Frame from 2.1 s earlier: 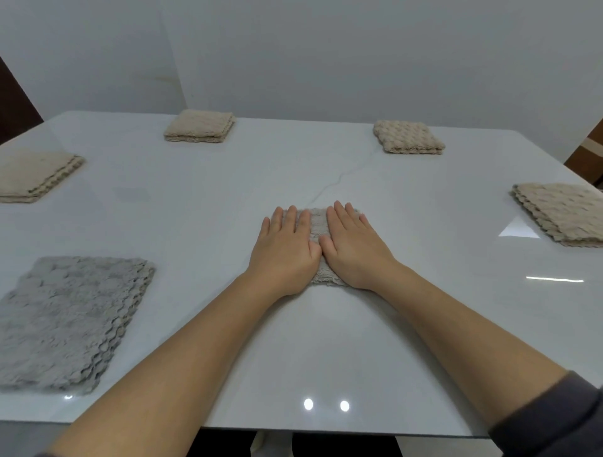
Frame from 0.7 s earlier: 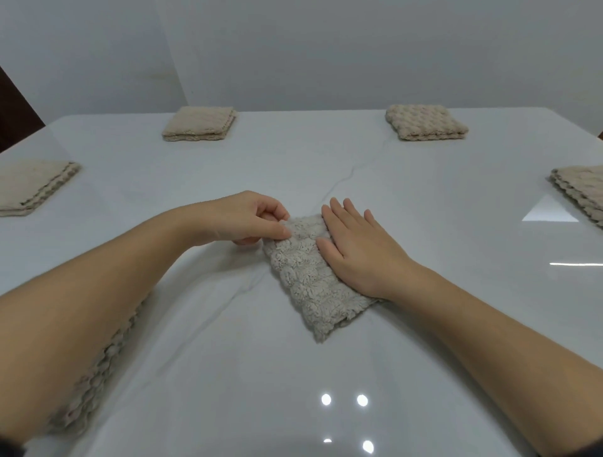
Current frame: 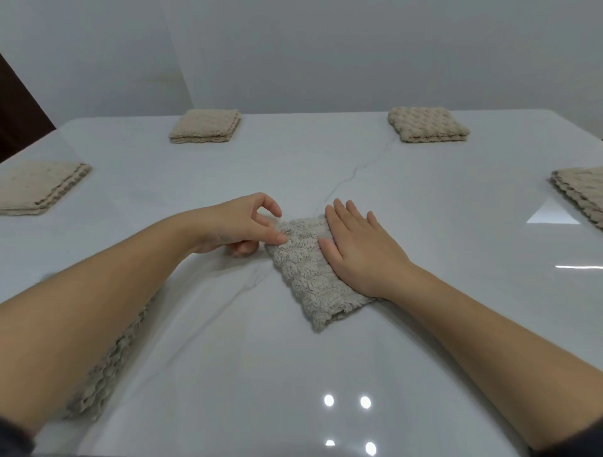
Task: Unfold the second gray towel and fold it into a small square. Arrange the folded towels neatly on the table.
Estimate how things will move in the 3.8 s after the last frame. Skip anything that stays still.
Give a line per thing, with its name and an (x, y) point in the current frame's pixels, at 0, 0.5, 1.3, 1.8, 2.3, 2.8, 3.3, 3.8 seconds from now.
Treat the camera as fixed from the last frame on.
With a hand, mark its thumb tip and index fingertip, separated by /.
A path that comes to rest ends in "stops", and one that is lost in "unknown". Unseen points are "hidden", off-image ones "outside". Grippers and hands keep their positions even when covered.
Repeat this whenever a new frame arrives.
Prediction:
light gray folded towel: (326, 266) (326, 261) (326, 261) (334, 264) (359, 303) (450, 330) (540, 354) (538, 355)
left hand: (284, 241)/(280, 220) (313, 239)/(303, 208) (324, 262)/(294, 228) (279, 241)/(255, 241) (318, 275)/(323, 273) (404, 299)/(388, 273) (493, 317)/(472, 255) (501, 335)/(473, 278)
right hand: (322, 236)/(330, 204) (323, 235)/(330, 204) (331, 248)/(319, 214) (359, 226)/(353, 192) (389, 249)/(402, 216) (465, 269)/(484, 229) (556, 295)/(563, 248) (513, 323)/(509, 273)

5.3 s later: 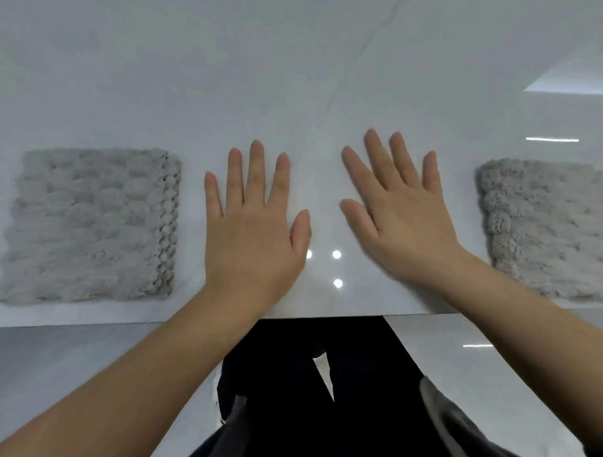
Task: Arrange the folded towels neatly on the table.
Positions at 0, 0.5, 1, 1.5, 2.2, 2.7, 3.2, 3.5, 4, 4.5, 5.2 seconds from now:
left hand: (299, 208)/(275, 154) (294, 217)/(275, 163) (203, 189)/(188, 130) (28, 216)/(21, 154) (73, 207)/(76, 160) (54, 136)/(92, 82) (126, 180)/(178, 161) (130, 180)/(178, 156) (44, 195)/(59, 136) (83, 215)/(89, 160) (104, 182)/(133, 129)
right hand: (349, 195)/(354, 148) (349, 202)/(352, 161) (292, 192)/(297, 148) (123, 217)/(149, 161) (114, 210)/(139, 159) (84, 303)/(18, 263) (64, 273)/(29, 269) (56, 268)/(20, 262) (97, 206)/(115, 153) (100, 218)/(126, 166) (214, 198)/(223, 159)

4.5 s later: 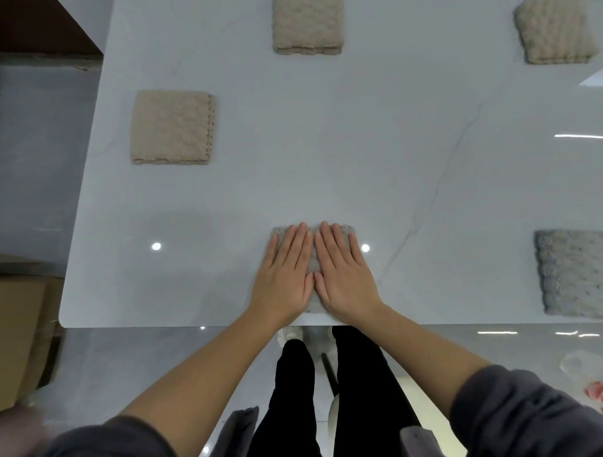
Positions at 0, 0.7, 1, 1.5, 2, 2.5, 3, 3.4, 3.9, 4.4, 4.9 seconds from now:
left hand: (310, 268)/(304, 233) (343, 258)/(340, 220) (405, 256)/(393, 209) (410, 263)/(395, 205) (414, 260)/(395, 200) (558, 274)/(520, 247) (577, 264)/(566, 232) (566, 258)/(551, 227) (576, 260)/(558, 229) (577, 260)/(562, 229) (601, 306)/outside
right hand: (315, 268)/(319, 234) (380, 257)/(375, 228) (424, 251)/(421, 207) (426, 259)/(420, 208) (442, 253)/(425, 210) outside/(591, 236) outside (586, 270)/(580, 237) (596, 268)/(586, 232) outside/(592, 231) (582, 237)/(558, 221)

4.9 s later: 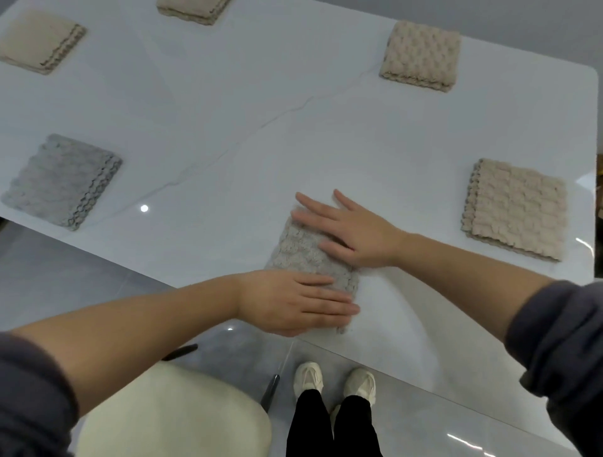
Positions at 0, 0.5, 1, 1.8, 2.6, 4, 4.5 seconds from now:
left hand: (314, 320)/(347, 308) (318, 307)/(352, 299) (304, 270)/(310, 232) (364, 294)/(343, 245) (563, 290)/(525, 252) (524, 218)/(478, 216) (526, 214)/(487, 204)
right hand: (320, 237)/(295, 209) (312, 244)/(287, 228) (319, 270)/(327, 234) (393, 289)/(386, 248) outside/(568, 227) (536, 185)/(497, 164) (531, 182)/(497, 160)

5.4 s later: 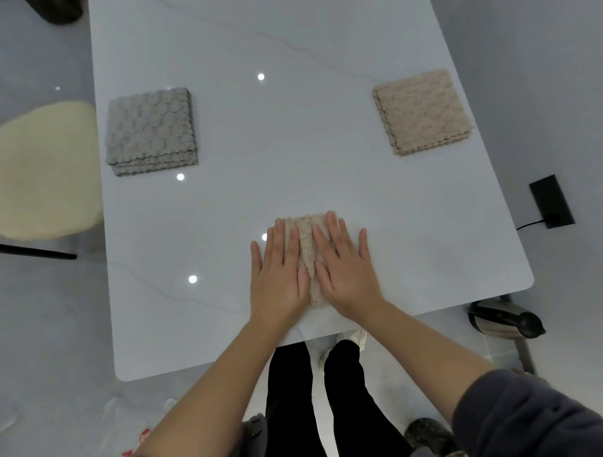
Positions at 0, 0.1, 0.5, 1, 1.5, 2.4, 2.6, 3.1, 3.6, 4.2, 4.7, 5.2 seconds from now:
left hand: (302, 263)/(293, 229) (290, 261)/(283, 223) (315, 230)/(335, 199) (322, 243)/(347, 227) (297, 233)/(300, 197) (306, 263)/(296, 226) (307, 260)/(300, 218) (390, 247)/(374, 206) (494, 228)/(465, 198) (467, 156)/(439, 129) (449, 125)/(410, 119) (435, 108)/(400, 109)
right hand: (317, 261)/(315, 227) (332, 262)/(328, 225) (314, 315)/(284, 312) (312, 292)/(280, 293) (328, 285)/(307, 260) (325, 262)/(325, 226) (347, 261)/(344, 227) (428, 239)/(420, 202) (537, 210)/(515, 176) (519, 118)/(494, 91) (455, 88)/(428, 69) (430, 81)/(401, 79)

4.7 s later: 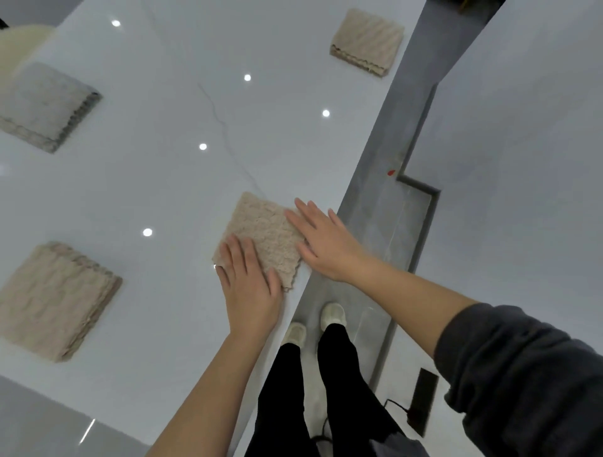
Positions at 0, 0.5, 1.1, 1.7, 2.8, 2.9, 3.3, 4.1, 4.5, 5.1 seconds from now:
left hand: (267, 267)/(244, 238) (277, 244)/(249, 224) (279, 233)/(244, 217) (273, 234)/(242, 216) (269, 212)/(272, 183) (260, 209)/(258, 177) (274, 224)/(252, 204) (270, 228)/(247, 206) (270, 226)/(244, 202) (342, 183)/(313, 163)
right hand: (298, 240)/(289, 208) (294, 219)/(273, 200) (294, 204)/(271, 182) (283, 213)/(263, 196) (280, 228)/(296, 200) (292, 226)/(304, 196) (278, 216)/(260, 194) (280, 221)/(263, 197) (283, 216)/(267, 190) (375, 165)/(356, 141)

